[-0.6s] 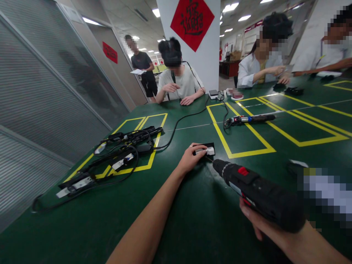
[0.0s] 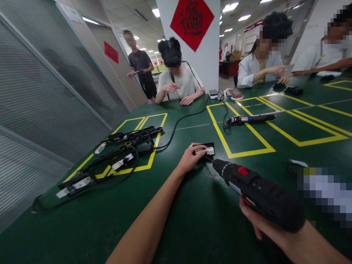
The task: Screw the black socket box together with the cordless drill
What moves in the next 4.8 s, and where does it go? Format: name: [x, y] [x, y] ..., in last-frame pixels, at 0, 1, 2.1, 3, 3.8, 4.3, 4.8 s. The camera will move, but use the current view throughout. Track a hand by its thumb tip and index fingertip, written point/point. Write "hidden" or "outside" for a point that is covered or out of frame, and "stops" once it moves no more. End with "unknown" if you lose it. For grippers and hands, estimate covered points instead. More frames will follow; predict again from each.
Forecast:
right hand: [240, 204]/[239, 204] [241, 203]/[241, 206] [247, 204]/[263, 231] [248, 203]/[258, 229] [246, 204]/[260, 230] [248, 202]/[245, 208] [248, 201]/[259, 226]

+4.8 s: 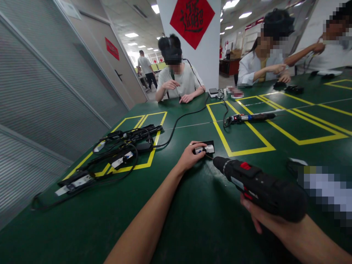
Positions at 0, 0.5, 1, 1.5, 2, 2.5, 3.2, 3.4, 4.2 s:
right hand: [248, 199]/[259, 224] [248, 200]/[265, 229] [249, 201]/[265, 227] [248, 202]/[265, 229] [248, 201]/[248, 215] [248, 200]/[264, 227] stops

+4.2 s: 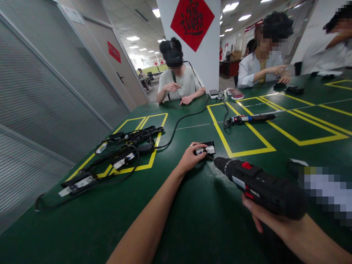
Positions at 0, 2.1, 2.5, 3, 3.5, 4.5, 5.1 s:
right hand: [248, 199]/[263, 227] [248, 198]/[264, 225] [247, 197]/[264, 228] [247, 199]/[262, 227] [247, 198]/[262, 228] [248, 199]/[260, 227] [247, 198]/[249, 215]

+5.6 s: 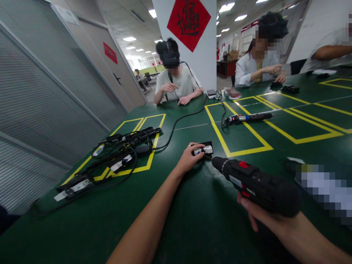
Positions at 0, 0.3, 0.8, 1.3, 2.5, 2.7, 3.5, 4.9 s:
right hand: [245, 197]/[261, 228] [244, 197]/[240, 204] [244, 198]/[260, 228] [244, 198]/[260, 227] [244, 198]/[260, 227] [244, 198]/[260, 226] [244, 199]/[250, 218] [243, 199]/[261, 228]

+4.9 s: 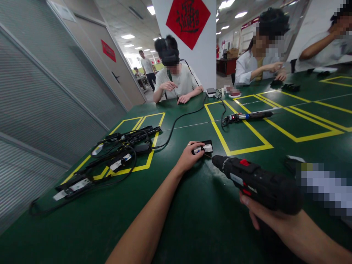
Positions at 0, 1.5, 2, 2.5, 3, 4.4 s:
black and red cordless drill: [260, 185] [261, 185] [261, 186] [260, 185] [266, 192] [263, 185]
right hand: [244, 198]/[261, 227] [244, 197]/[263, 226] [245, 197]/[261, 225] [246, 198]/[263, 227] [246, 204]/[241, 198] [246, 196]/[258, 221]

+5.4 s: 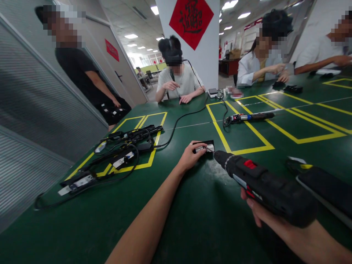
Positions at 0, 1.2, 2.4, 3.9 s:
black and red cordless drill: [268, 191] [259, 188] [241, 190] [238, 204]
right hand: [249, 206]/[255, 218] [247, 201]/[258, 221] [263, 204]/[247, 172] [274, 165]/[291, 149]

